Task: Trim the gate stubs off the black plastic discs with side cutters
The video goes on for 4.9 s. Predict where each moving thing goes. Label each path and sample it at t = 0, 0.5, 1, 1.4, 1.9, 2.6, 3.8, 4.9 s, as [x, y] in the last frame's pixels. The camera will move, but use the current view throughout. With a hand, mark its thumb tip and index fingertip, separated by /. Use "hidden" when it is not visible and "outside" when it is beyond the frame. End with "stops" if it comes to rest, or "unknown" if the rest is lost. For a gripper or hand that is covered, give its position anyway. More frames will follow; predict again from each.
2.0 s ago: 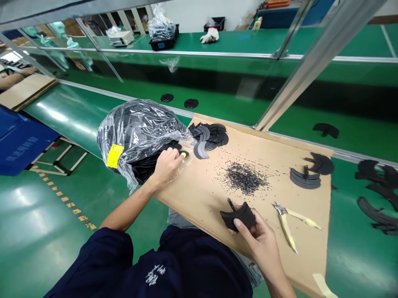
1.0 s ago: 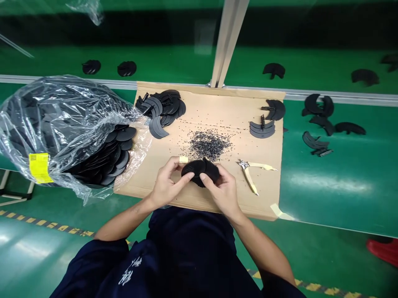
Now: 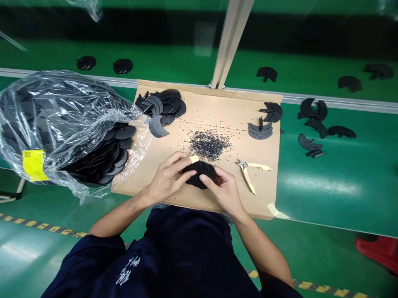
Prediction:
yellow-handled side cutters: [249, 171] [249, 171] [249, 171] [249, 171] [249, 171] [249, 171] [247, 171] [221, 171]
black crescent piece with stem: [203, 174] [202, 173] [198, 181] [197, 187] [198, 188] [192, 197] [193, 173] [201, 171]
black plastic disc: [197, 175] [199, 174] [196, 182] [196, 188] [196, 189] [192, 198] [193, 174] [200, 171]
left hand: [195, 169]/[200, 158] [199, 172]/[198, 161] [200, 185]/[204, 171] [197, 188]/[207, 175] [197, 191]/[206, 180] [197, 191]/[198, 190] [196, 176]/[196, 169] [203, 173]/[205, 166]
right hand: [198, 175]/[200, 174] [199, 173]/[202, 174] [201, 182]/[198, 181] [199, 185]/[197, 187] [197, 188]/[198, 191] [196, 192]/[195, 184] [242, 178]/[251, 161] [217, 175]/[214, 165]

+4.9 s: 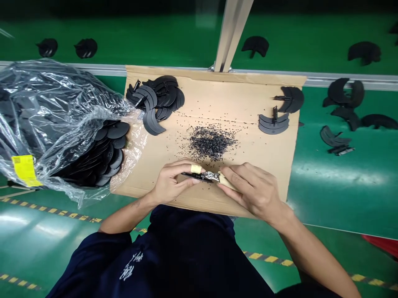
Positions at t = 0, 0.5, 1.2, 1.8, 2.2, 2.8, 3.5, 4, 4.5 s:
yellow-handled side cutters: [223, 180] [234, 171] [221, 183] [243, 176] [232, 171] [231, 173] [250, 159] [254, 160] [258, 156]
black crescent piece with stem: [200, 176] [200, 157] [204, 152] [203, 159] [205, 164] [205, 167] [174, 96] [141, 55] [141, 55]
black plastic disc: [199, 177] [198, 158] [202, 152] [202, 160] [203, 165] [204, 168] [174, 96] [141, 55] [141, 55]
left hand: [202, 181]/[205, 172] [193, 161]/[198, 152] [198, 159]/[199, 153] [195, 159]/[206, 157] [201, 164]/[210, 159] [198, 167]/[205, 163] [170, 92]/[174, 85] [204, 48]/[201, 42] [219, 51]/[216, 51]
right hand: [219, 182]/[216, 170] [224, 173]/[223, 159] [211, 183]/[212, 168] [227, 179]/[231, 164] [224, 174]/[225, 155] [225, 175]/[224, 160] [241, 160]/[244, 144] [250, 164]/[247, 151] [253, 161]/[250, 151]

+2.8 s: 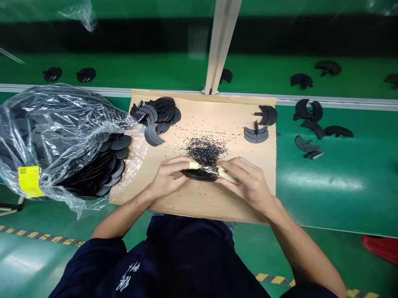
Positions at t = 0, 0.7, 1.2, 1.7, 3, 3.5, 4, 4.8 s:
yellow-handled side cutters: [221, 173] [235, 162] [239, 164] [243, 161] [246, 164] stops
black crescent piece with stem: [200, 174] [171, 111] [139, 80] stops
black plastic disc: [199, 175] [171, 111] [139, 80] stops
black crescent piece with stem: [226, 75] [226, 75] [226, 75] hidden [195, 211] [190, 187] [175, 173] [180, 162]
left hand: [194, 171]/[200, 166] [170, 110]/[173, 104] [195, 76]/[193, 72] [207, 79]/[205, 79] [174, 210]/[179, 187] [167, 163]/[169, 164] [135, 155]/[138, 151] [122, 163]/[124, 160]
right hand: [217, 177]/[215, 164] [229, 164]/[231, 150] [239, 168]/[235, 158] [241, 166]/[238, 157] [188, 216]/[191, 210] [180, 193]/[184, 184] [157, 180]/[165, 175] [164, 165]/[172, 162]

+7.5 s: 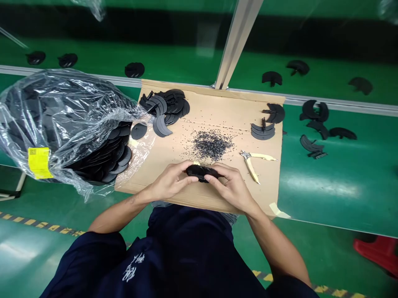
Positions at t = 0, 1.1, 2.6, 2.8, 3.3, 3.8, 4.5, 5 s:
yellow-handled side cutters: [253, 161] [253, 161] [253, 161] [253, 161] [253, 161] [253, 161] [251, 164] [223, 168]
black crescent piece with stem: [203, 173] [201, 177] [199, 186] [196, 189] [193, 200] [202, 180] [199, 168] [200, 164]
black plastic disc: [200, 173] [200, 179] [198, 187] [195, 189] [194, 202] [202, 180] [199, 168] [200, 164]
left hand: [199, 177]/[199, 168] [199, 177]/[205, 166] [203, 195]/[208, 179] [198, 204]/[207, 183] [203, 197]/[200, 196] [205, 191]/[212, 175] [202, 171]/[204, 163] [204, 168]/[205, 161]
right hand: [204, 173]/[205, 179] [205, 172]/[204, 174] [208, 188]/[201, 181] [210, 190]/[203, 184] [205, 196]/[201, 195] [212, 183]/[210, 178] [248, 168]/[243, 158] [220, 175]/[220, 160]

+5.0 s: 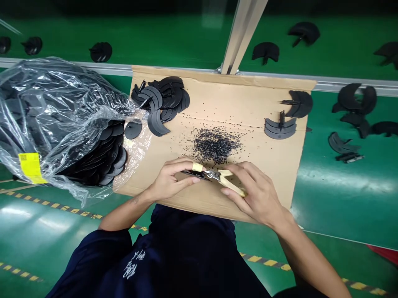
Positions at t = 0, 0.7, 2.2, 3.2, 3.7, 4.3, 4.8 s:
yellow-handled side cutters: [225, 179] [224, 178] [225, 192] [261, 178] [284, 177] [287, 174] [255, 188]
black crescent piece with stem: [198, 174] [193, 177] [198, 191] [158, 83] [191, 24] [156, 31] [105, 40]
black plastic disc: [197, 174] [191, 177] [197, 192] [158, 83] [191, 24] [156, 31] [105, 40]
black crescent piece with stem: [266, 51] [266, 51] [266, 51] [266, 51] [266, 51] outside [190, 193]
left hand: [201, 179]/[204, 170] [202, 179]/[206, 167] [199, 190]/[201, 178] [164, 74]/[171, 72] [206, 40]/[198, 38] [184, 37]/[188, 31] [162, 169]/[169, 169]
right hand: [221, 187]/[222, 168] [219, 180]/[222, 164] [216, 193]/[222, 170] [250, 177]/[254, 162] [263, 175]/[272, 164] [268, 176]/[280, 161] [193, 191]/[185, 183]

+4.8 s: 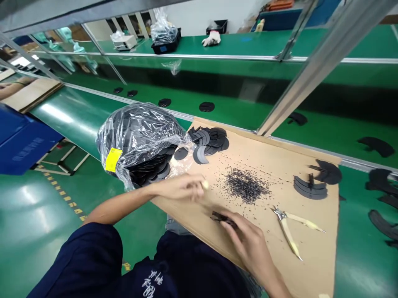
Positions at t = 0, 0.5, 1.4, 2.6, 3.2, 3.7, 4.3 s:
black crescent piece with stem: [224, 219] [238, 216] [231, 207] [229, 215] [229, 221] [230, 230] [232, 233]
black plastic disc: [181, 153] [177, 167] [204, 210] [219, 212] [224, 220] [227, 230] [230, 234]
left hand: [202, 191]/[206, 194] [188, 170]/[188, 171] [207, 198]/[209, 191] [216, 208]/[221, 197] [228, 226]/[232, 208] [235, 238]/[244, 222] [235, 238]/[247, 226]
right hand: [224, 221]/[217, 210] [235, 212]/[233, 210] [229, 203]/[227, 199] [225, 216]/[223, 212] [230, 221]/[228, 219] [231, 230]/[229, 224] [234, 235]/[227, 227]

